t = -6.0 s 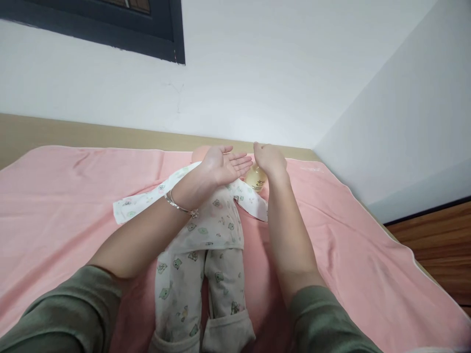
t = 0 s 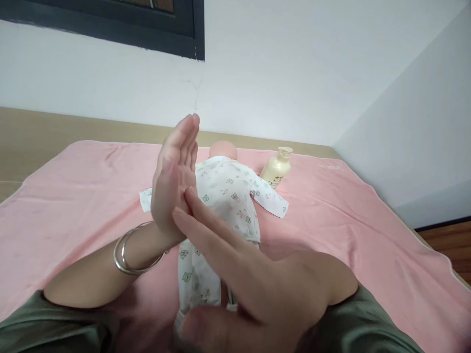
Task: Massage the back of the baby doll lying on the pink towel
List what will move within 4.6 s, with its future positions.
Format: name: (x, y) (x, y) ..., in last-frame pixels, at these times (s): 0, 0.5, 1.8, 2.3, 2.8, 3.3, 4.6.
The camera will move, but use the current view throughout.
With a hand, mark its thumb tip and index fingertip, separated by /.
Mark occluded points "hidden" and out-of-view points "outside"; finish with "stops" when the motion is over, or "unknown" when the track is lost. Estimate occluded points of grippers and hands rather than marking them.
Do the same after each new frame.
baby doll in white patterned pajamas: (223, 211) (219, 219) stops
left hand: (174, 155)/(198, 120) (207, 166)/(215, 158) (208, 175)/(215, 164) (209, 175)/(216, 164) (212, 174)/(211, 158) (216, 174)/(220, 170) (217, 175)/(218, 177)
right hand: (186, 326)/(177, 188) (216, 183)/(209, 169) (222, 174)/(223, 159) (220, 181)/(211, 169) (219, 184)/(216, 168) (222, 184)/(223, 168) (223, 180)/(225, 170)

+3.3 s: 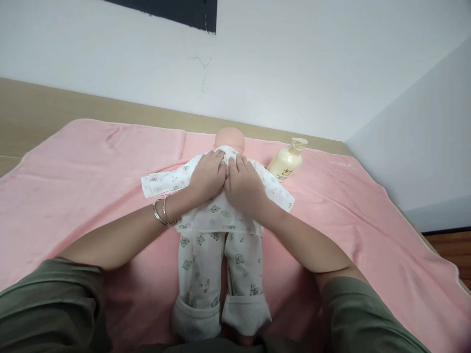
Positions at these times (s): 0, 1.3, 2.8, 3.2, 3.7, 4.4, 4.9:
right hand: (228, 174)/(230, 157) (229, 169)/(231, 160) (232, 161)/(232, 152) (230, 163)/(233, 149) (226, 174)/(224, 158) stops

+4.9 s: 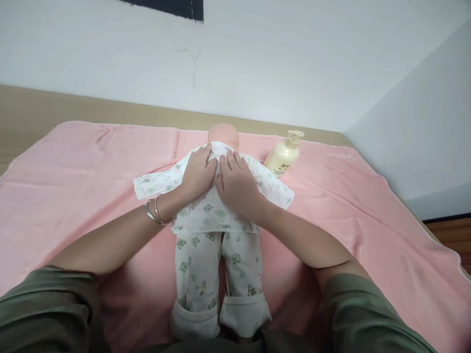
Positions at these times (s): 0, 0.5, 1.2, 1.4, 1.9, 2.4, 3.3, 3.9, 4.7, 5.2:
left hand: (214, 159)/(217, 148) (223, 172)/(222, 155) (214, 159)/(215, 149) (214, 159)/(215, 149) (215, 161)/(219, 160) (223, 170)/(224, 164) (217, 166)/(221, 161) (218, 165)/(223, 156) (215, 161)/(219, 151) (214, 161)/(219, 152)
right hand: (220, 174)/(221, 155) (228, 159)/(229, 143) (224, 161)/(226, 146) (224, 162)/(225, 147) (221, 171)/(221, 154) (227, 158)/(230, 153) (225, 165)/(228, 151) (225, 162)/(228, 148) (226, 161)/(220, 140) (221, 167)/(214, 152)

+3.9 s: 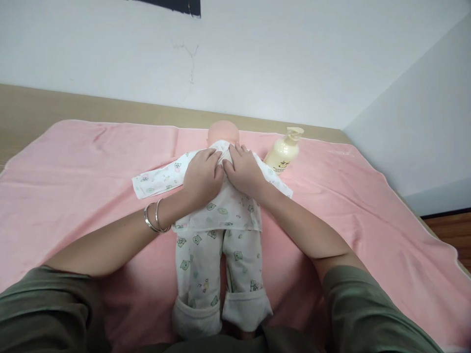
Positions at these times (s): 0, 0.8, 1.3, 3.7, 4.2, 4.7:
baby doll in white patterned pajamas: (219, 209) (219, 207) (218, 207) hidden hidden (221, 197)
right hand: (225, 160)/(228, 146) (226, 159)/(219, 138) (221, 165)/(214, 150) unknown

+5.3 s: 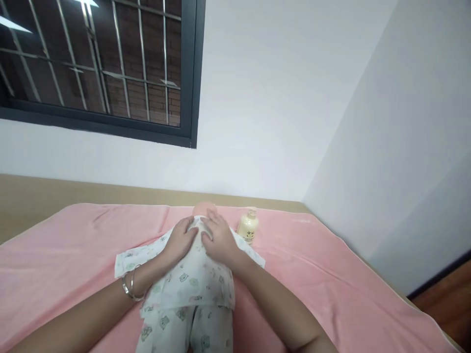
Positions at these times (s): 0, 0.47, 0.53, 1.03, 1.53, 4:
left hand: (195, 226)/(196, 216) (228, 194)/(240, 196) (230, 194)/(241, 196) (210, 210)/(220, 213) (183, 204)/(196, 202) unknown
right hand: (204, 230)/(199, 217) (239, 202)/(244, 193) (239, 202)/(242, 198) (240, 200)/(240, 209) (240, 201)/(241, 212) outside/(99, 301)

